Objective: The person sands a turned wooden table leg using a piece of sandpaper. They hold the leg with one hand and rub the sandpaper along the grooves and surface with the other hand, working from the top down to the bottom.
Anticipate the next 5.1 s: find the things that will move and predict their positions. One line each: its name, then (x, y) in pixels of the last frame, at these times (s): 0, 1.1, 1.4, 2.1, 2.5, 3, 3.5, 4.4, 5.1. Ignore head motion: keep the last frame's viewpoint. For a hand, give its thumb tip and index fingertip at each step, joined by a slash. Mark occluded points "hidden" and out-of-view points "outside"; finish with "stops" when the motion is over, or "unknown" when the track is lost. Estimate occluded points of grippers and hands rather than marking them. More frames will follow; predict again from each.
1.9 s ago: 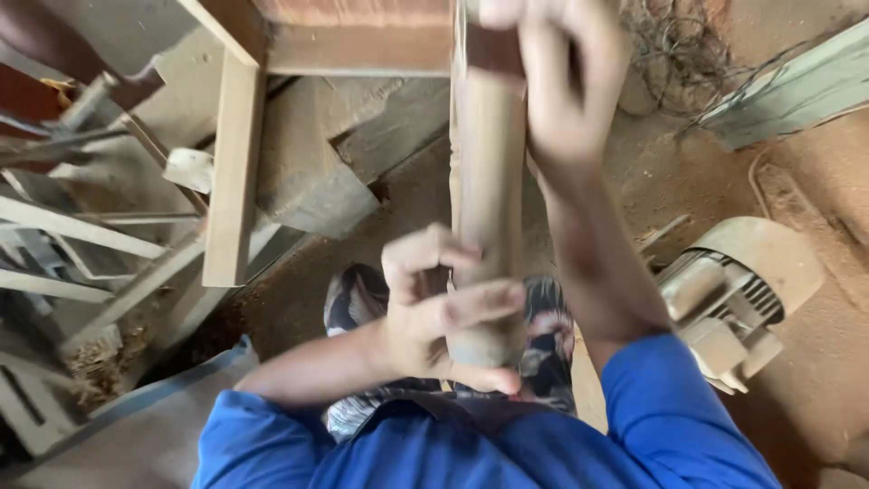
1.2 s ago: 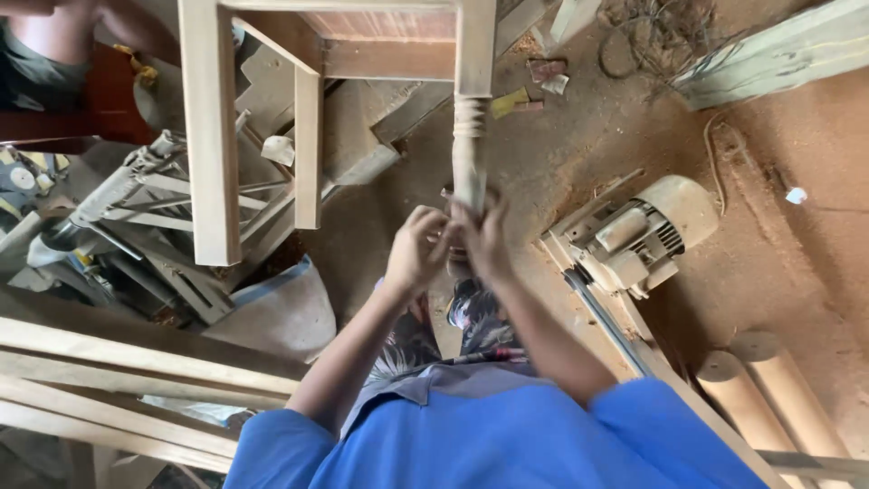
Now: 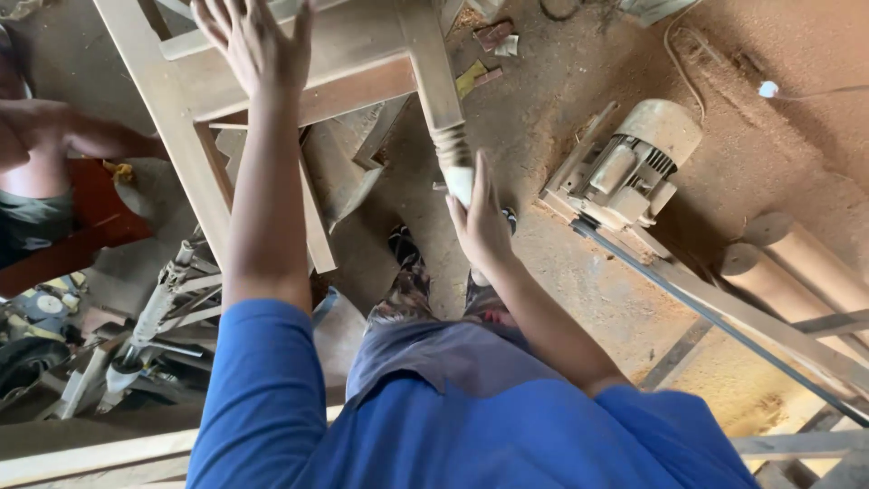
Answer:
folded piece of sandpaper: (460, 183) (436, 46) (443, 62) (464, 67) (454, 71) (447, 80) (451, 69) (439, 60) (427, 58)
left hand: (313, 3)/outside outside outside/(284, 8) outside/(285, 0) outside outside/(283, 1) outside outside outside
right hand: (450, 195)/(481, 156) (429, 75)/(457, 40) (433, 82)/(462, 52) (439, 69)/(469, 53) (438, 66)/(467, 21) (441, 61)/(463, 34) (445, 48)/(455, 37) (415, 71)/(449, 45) (413, 77)/(436, 15)

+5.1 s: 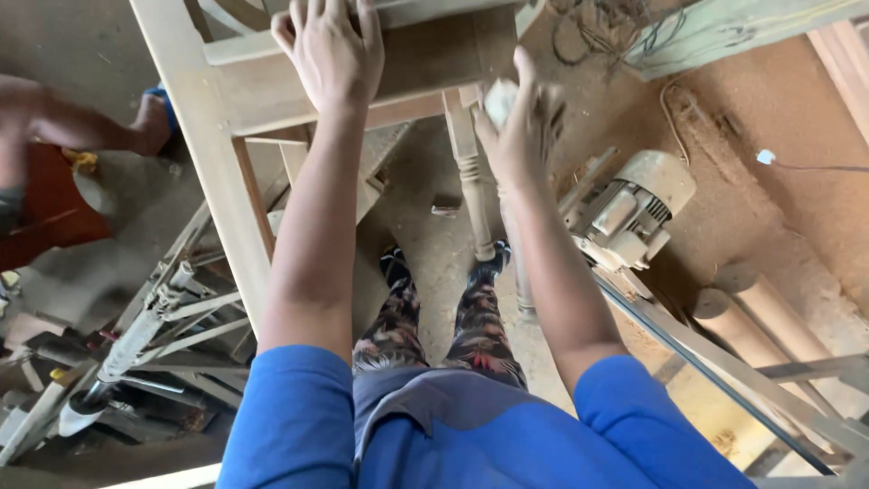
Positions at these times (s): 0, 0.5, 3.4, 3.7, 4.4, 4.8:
folded piece of sandpaper: (501, 103) (503, 84) (521, 235) (530, 253) (514, 272) (532, 280)
right hand: (479, 119)/(523, 62) (481, 104)/(528, 40) (497, 236)/(534, 213) (501, 258)/(555, 224) (528, 142)/(538, 110) (528, 142)/(537, 112)

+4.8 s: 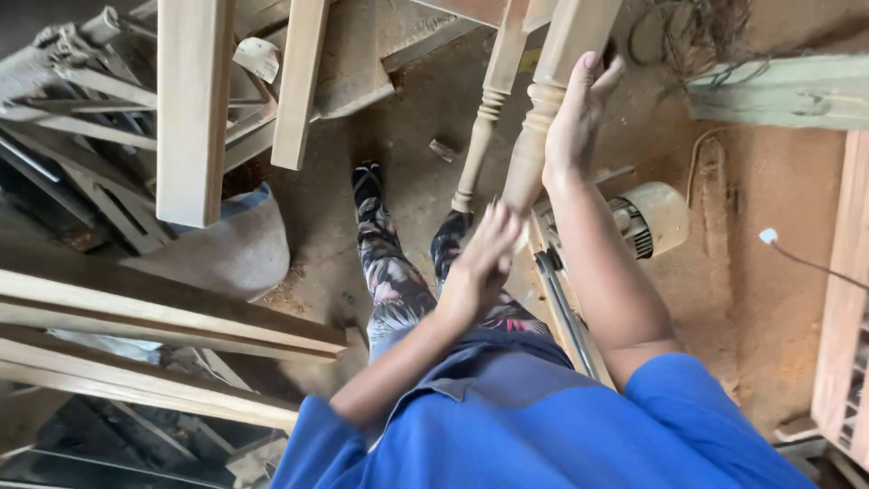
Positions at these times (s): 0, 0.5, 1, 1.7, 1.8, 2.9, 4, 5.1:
folded piece of sandpaper: (513, 234) (502, 219) (540, 184) (514, 218) (507, 246) (522, 172) (512, 196) (517, 178)
left hand: (503, 261)/(514, 222) (500, 230)/(502, 196) (523, 200)/(544, 167) (498, 237)/(529, 186) (491, 275)/(513, 241) (510, 191)/(531, 149) (497, 211)/(514, 175) (506, 202)/(521, 157)
right hand: (597, 61)/(614, 43) (603, 67)/(632, 68) (606, 67)/(603, 41) (528, 214)/(514, 202) (532, 221)/(516, 209) (526, 214)/(522, 195) (537, 226)/(518, 212) (543, 227)/(525, 216)

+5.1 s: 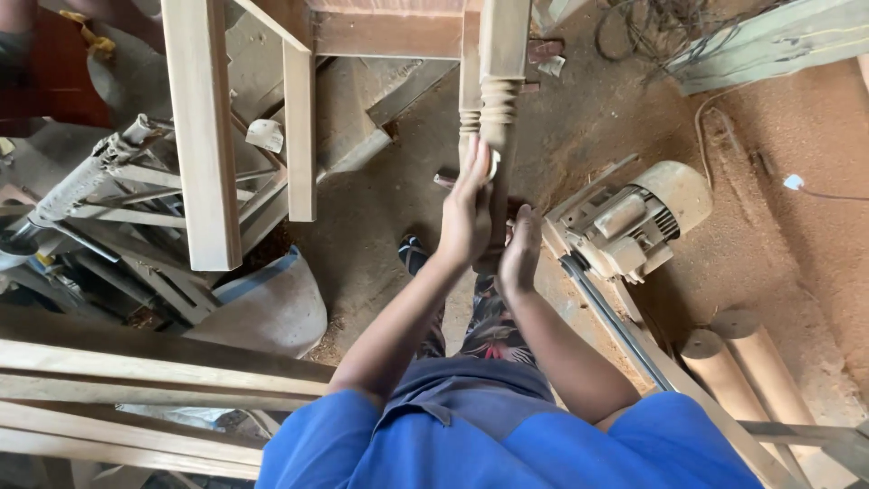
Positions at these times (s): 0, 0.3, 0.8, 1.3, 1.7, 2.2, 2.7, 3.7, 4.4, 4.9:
folded piece of sandpaper: (489, 162) (492, 226) (496, 177) (494, 152) (491, 143) (494, 171) (481, 239) (498, 260) (480, 157) (490, 162)
left hand: (487, 187)/(485, 140) (487, 244)/(487, 207) (495, 196)/(494, 156) (495, 174)/(493, 131) (493, 166)/(488, 122) (493, 194)/(489, 147) (478, 257)/(478, 220) (486, 270)/(502, 241) (482, 164)/(476, 126) (495, 180)/(494, 142)
right hand: (523, 198)/(507, 195) (523, 206)/(514, 194) (530, 205)/(518, 190) (527, 195)/(500, 210) (529, 201)/(507, 209) (530, 212)/(515, 202) (537, 216)/(520, 210) (536, 212)/(521, 201) stops

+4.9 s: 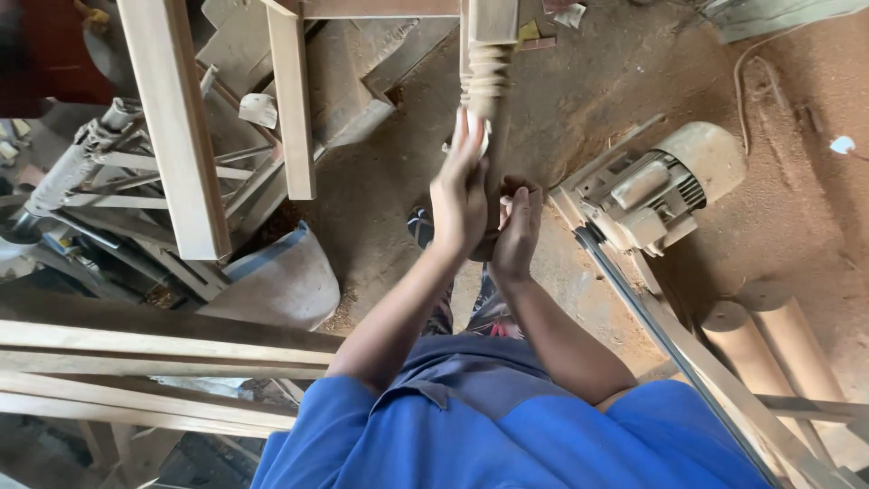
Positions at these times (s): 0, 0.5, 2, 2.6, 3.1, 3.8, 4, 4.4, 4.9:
folded piece of sandpaper: (475, 139) (498, 184) (475, 125) (488, 134) (484, 176) (478, 215) (482, 228) (482, 219) (484, 156)
left hand: (483, 158)/(478, 116) (495, 203)/(506, 169) (477, 138)/(472, 106) (496, 160)/(490, 118) (488, 202)/(496, 169) (475, 234)/(490, 208) (482, 241)/(487, 214) (483, 236)/(484, 206) (503, 191)/(503, 146)

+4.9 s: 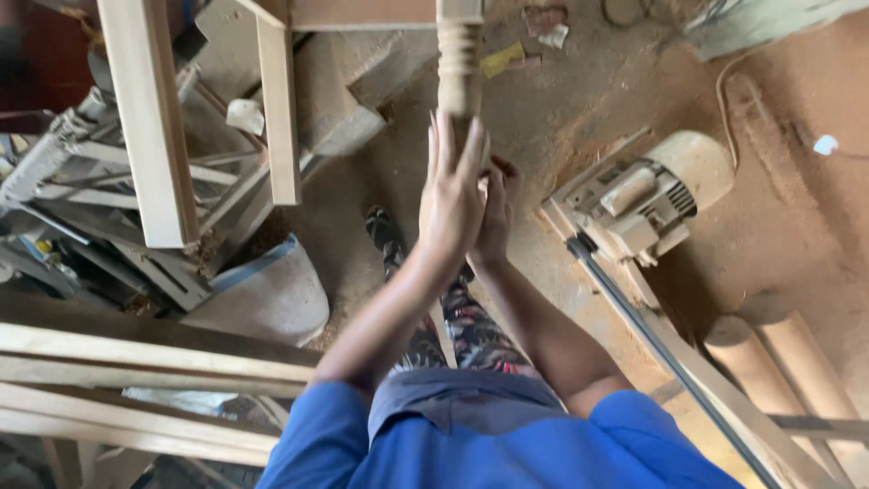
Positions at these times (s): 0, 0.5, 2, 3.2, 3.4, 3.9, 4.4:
folded piece of sandpaper: (462, 137) (458, 115) (454, 121) (443, 168) (441, 148) (458, 127) (461, 109)
left hand: (483, 175)/(479, 124) (459, 149)/(474, 95) (468, 141)/(476, 101) (440, 160)/(463, 165) (449, 163)/(435, 133) (470, 184)/(477, 106) (479, 137)/(487, 91)
right hand: (498, 173)/(487, 156) (499, 188)/(488, 178) (500, 181)/(486, 175) (500, 181)/(514, 166) (498, 185)/(507, 165) (496, 191)/(496, 171) (495, 198)/(490, 180)

